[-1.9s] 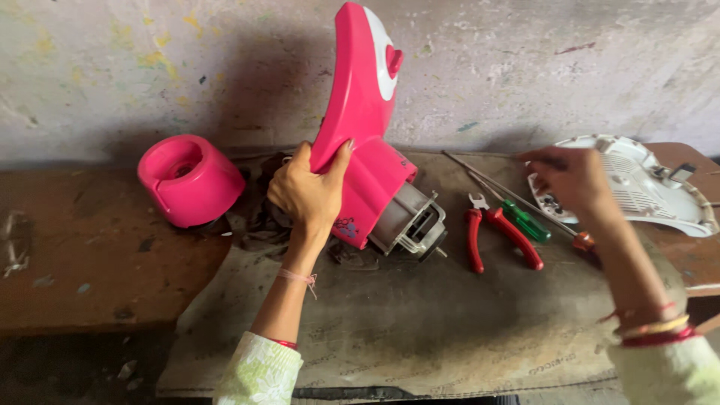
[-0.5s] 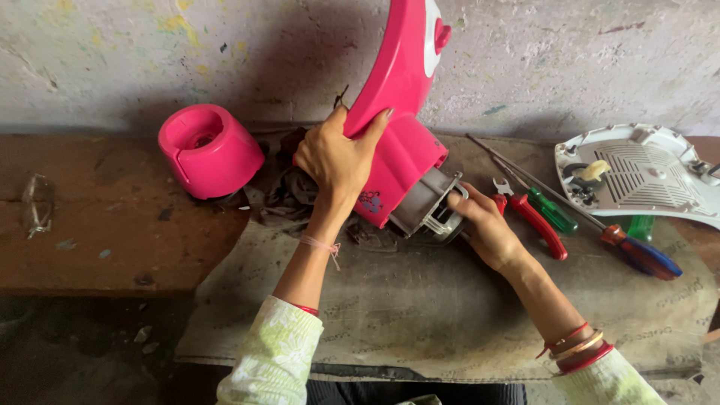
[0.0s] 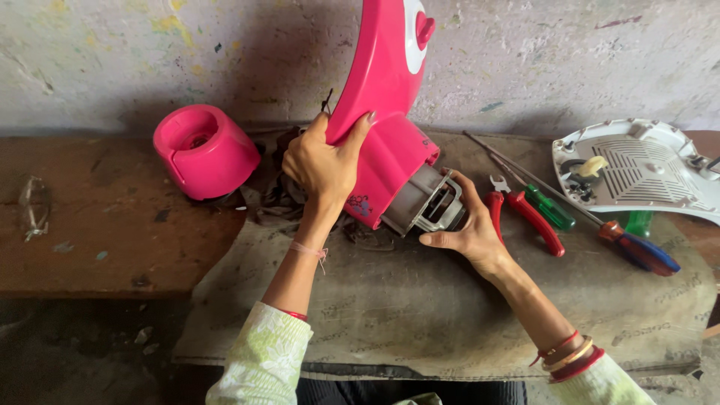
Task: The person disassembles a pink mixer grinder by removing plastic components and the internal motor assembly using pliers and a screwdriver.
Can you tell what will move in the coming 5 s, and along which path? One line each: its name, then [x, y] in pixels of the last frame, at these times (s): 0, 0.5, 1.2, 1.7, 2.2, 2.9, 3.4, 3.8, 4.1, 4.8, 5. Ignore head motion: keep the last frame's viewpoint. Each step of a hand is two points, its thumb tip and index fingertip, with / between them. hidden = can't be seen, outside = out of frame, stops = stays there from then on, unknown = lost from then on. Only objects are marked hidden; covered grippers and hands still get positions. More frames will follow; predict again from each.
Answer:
pink mixer grinder housing: [380, 113] [371, 108] [375, 111] [375, 111] [353, 101] [360, 95] [360, 96] [360, 92] [363, 93] stops
grey metal motor assembly: [426, 202] [428, 203] [430, 205] [431, 208] [423, 196] [415, 194] [407, 197] [411, 195] [409, 191] [401, 199] [401, 198]
left hand: [372, 118]/[345, 127] [358, 118]/[334, 130] [358, 115]/[337, 121] [358, 115]/[336, 117] [316, 109]/[314, 113] [321, 90]/[323, 110] [320, 91]/[323, 107] [319, 87]/[320, 116] [322, 92]/[321, 114] [332, 90]/[326, 102] [335, 91]/[329, 109]
right hand: [422, 243]/[445, 171] [425, 239]/[453, 174] [424, 242]/[459, 179] [432, 229]/[460, 178] [412, 231]/[453, 162] [413, 225]/[446, 157] [410, 235]/[437, 164] [400, 247]/[447, 155] [401, 241]/[448, 156] [397, 262]/[446, 173] [399, 249]/[444, 169]

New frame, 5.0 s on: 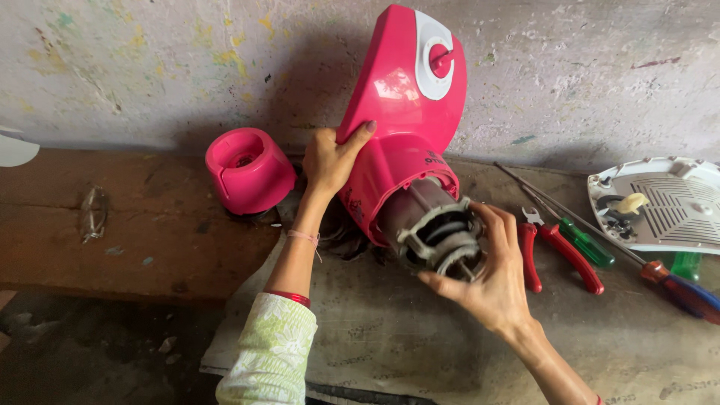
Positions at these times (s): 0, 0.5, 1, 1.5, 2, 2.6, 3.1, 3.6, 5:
pink mixer grinder housing: [402, 127] [401, 130] [405, 126] [405, 124] [399, 119] [411, 128] [407, 123] [418, 134] [370, 118]
grey metal motor assembly: [431, 227] [434, 225] [442, 225] [447, 221] [446, 220] [460, 226] [455, 235] [455, 253] [519, 224]
left hand: [373, 125]/[366, 140] [376, 125]/[366, 141] [383, 124]/[370, 136] [383, 114]/[363, 137] [375, 111]/[358, 137] [399, 119]/[380, 126] [383, 112]/[367, 126] [396, 129]/[382, 129] [321, 109]/[330, 123]
right hand: [425, 277]/[474, 202] [433, 269]/[474, 195] [440, 269]/[487, 194] [448, 278]/[482, 217] [447, 276]/[467, 232] [464, 279]/[484, 224] [469, 292]/[485, 241] [482, 311]/[476, 263] [575, 239]/[568, 226]

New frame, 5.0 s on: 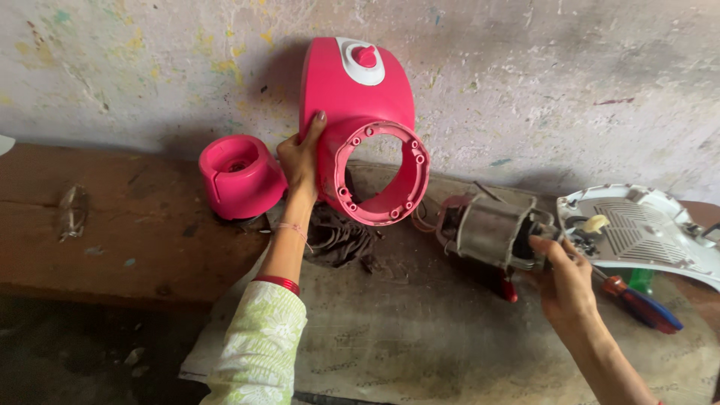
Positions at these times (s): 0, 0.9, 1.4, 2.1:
pink mixer grinder housing: [362, 126] [347, 136] [348, 154] [335, 173]
left hand: [319, 115]/[325, 129] [301, 135]/[318, 138] [288, 165]/[303, 156] [285, 181]/[293, 174]
right hand: [540, 242]/[535, 231] [536, 227]/[553, 223] [535, 227]/[552, 223] [492, 256]/[500, 246]

